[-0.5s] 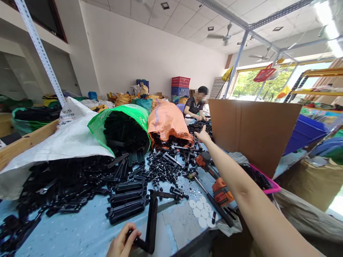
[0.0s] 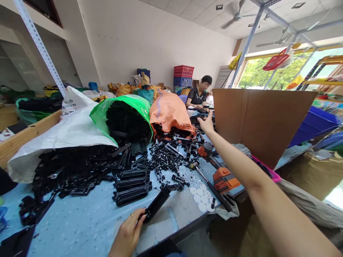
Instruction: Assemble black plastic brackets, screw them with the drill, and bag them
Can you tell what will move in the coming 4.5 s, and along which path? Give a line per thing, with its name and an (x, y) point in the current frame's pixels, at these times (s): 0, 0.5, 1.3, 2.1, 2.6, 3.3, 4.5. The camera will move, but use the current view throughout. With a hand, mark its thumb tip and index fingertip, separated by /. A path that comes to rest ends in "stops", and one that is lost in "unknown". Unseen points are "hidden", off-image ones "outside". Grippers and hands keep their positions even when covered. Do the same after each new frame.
black plastic folding bracket: (158, 203) (161, 206) (163, 197) (148, 207) (147, 197) (152, 224) (148, 223)
small flat dark strip: hidden hidden hidden hidden (145, 213) (127, 222) hidden
left hand: (145, 219)/(147, 213) (146, 223)/(146, 213) (141, 224)/(141, 219) (139, 210)/(141, 208) (141, 208)/(140, 205) (123, 222)/(124, 219) (147, 231)/(152, 233)
right hand: (200, 121)/(212, 112) (182, 137)/(181, 130) (134, 224)/(139, 218) (135, 202)/(141, 199) (153, 199)/(152, 194) (151, 232)/(149, 217) (145, 214)/(147, 212)

